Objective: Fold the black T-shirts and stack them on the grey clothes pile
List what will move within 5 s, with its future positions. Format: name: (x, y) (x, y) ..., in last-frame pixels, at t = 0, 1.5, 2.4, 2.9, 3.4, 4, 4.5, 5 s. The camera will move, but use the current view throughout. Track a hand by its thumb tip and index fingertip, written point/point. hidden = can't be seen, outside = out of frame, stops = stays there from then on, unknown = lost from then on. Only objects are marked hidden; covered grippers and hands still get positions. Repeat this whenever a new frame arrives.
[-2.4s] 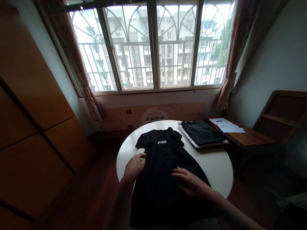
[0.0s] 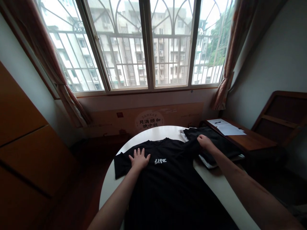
black T-shirt with white LIFE print: (166, 185) (165, 174) (165, 171) (166, 171) (165, 170) (165, 173) (165, 183) (167, 196)
left hand: (149, 154)/(143, 149) (152, 141)/(147, 137) (151, 141)/(146, 138) unknown
right hand: (198, 139)/(196, 139) (162, 141)/(164, 136) (164, 131)/(166, 131) (158, 140)/(160, 135) (158, 139)/(161, 134) (168, 170)/(163, 155) outside/(224, 219) outside

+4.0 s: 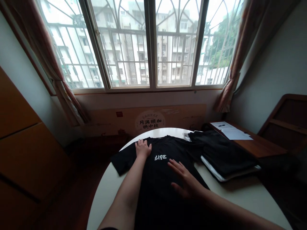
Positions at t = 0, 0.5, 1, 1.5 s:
black T-shirt with white LIFE print: (167, 183) (168, 197) (173, 221) (176, 228)
left hand: (151, 144)/(146, 141) (150, 147)/(149, 143) outside outside
right hand: (173, 183)/(167, 164) outside outside outside

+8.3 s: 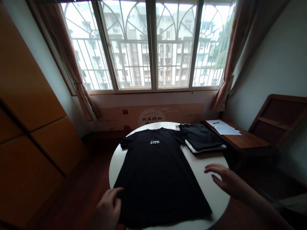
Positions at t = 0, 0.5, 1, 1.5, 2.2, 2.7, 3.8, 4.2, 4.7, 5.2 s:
black T-shirt with white LIFE print: (157, 171) (156, 167) (153, 162) (153, 161) (156, 159) (157, 157) (155, 158) (155, 159) (155, 168) (155, 168)
left hand: (123, 190)/(128, 185) (178, 144)/(180, 145) (182, 141)/(183, 139) (182, 139)/(186, 136) (168, 128)/(168, 129) (175, 128)/(174, 128) (176, 134)/(175, 130) (174, 130)/(171, 127) (125, 134)/(122, 134) (123, 136)/(121, 136)
right hand: (212, 176)/(203, 172) (193, 133)/(190, 130) (185, 128)/(185, 129) (183, 126)/(182, 127) (177, 129)/(175, 125) (173, 149)/(172, 140) (169, 150)/(171, 143) (170, 152)/(170, 145) (170, 154)/(170, 147) (172, 153)/(170, 148)

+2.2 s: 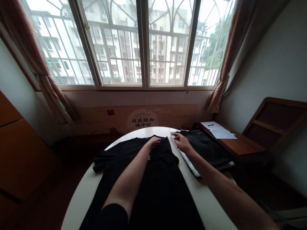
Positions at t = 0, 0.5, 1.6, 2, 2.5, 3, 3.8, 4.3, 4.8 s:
black T-shirt with white LIFE print: (146, 185) (147, 181) (144, 183) (144, 186) (145, 194) (145, 195) (146, 195) (148, 189) (148, 183)
left hand: (163, 139)/(162, 139) (171, 138)/(170, 137) (173, 146)/(170, 140) (169, 142)/(166, 136) (101, 151)/(97, 150) (99, 152)/(96, 152) (116, 165)/(118, 156) (114, 170)/(117, 161) (113, 166)/(117, 161)
right hand: (174, 141)/(172, 135) (169, 172)/(168, 157) (164, 175)/(166, 162) (166, 178)/(165, 164) (166, 180)/(165, 166) (168, 178)/(165, 169) (148, 170)/(144, 166) (125, 148)/(123, 145) (116, 146)/(118, 143)

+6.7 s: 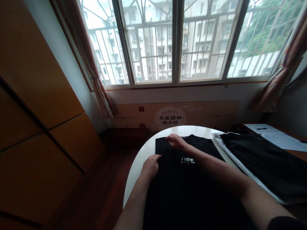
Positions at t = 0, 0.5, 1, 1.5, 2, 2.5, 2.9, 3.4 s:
black T-shirt with white LIFE print: (191, 185) (192, 188) (192, 187) (190, 183) (191, 188) (196, 199) (200, 212) (200, 212)
left hand: (156, 161)/(162, 155) (160, 165)/(164, 161) (160, 162)/(164, 156) (160, 164)/(163, 157) (162, 162)/(159, 153) (163, 161)/(159, 152) (145, 152)/(143, 146) (140, 160)/(135, 155)
right hand: (169, 141)/(164, 140) (174, 148)/(170, 149) (163, 142)/(159, 139) (155, 147)/(153, 140) (180, 143)/(176, 133) outside/(304, 219) outside outside

